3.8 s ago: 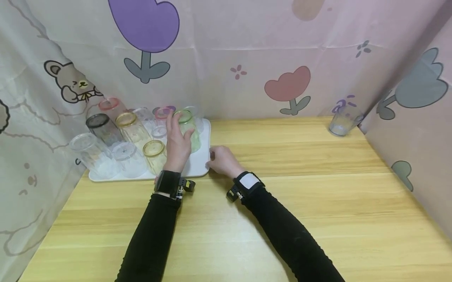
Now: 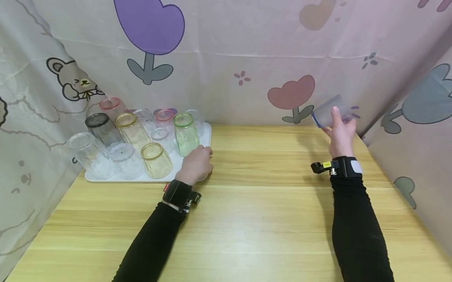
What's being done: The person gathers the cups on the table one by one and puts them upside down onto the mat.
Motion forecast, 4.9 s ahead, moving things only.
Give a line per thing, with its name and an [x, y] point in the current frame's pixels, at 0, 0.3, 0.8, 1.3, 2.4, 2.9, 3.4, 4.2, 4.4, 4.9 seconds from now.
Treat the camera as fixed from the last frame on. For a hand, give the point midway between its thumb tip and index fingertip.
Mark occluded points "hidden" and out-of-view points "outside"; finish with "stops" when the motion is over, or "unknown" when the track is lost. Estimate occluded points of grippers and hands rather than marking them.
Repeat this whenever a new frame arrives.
blue tinted glass cup: [331, 113] [323, 105] [299, 104] [264, 117] [236, 138] [224, 132] [204, 128] [194, 142] [194, 145] [192, 159]
left hand: [213, 161] [213, 160] [224, 144] [233, 134] [238, 139] [227, 134] [208, 125] [199, 132] [198, 137] [197, 152]
right hand: [348, 107] [339, 98] [315, 96] [277, 108] [245, 131] [241, 137] [225, 148] [209, 162] stops

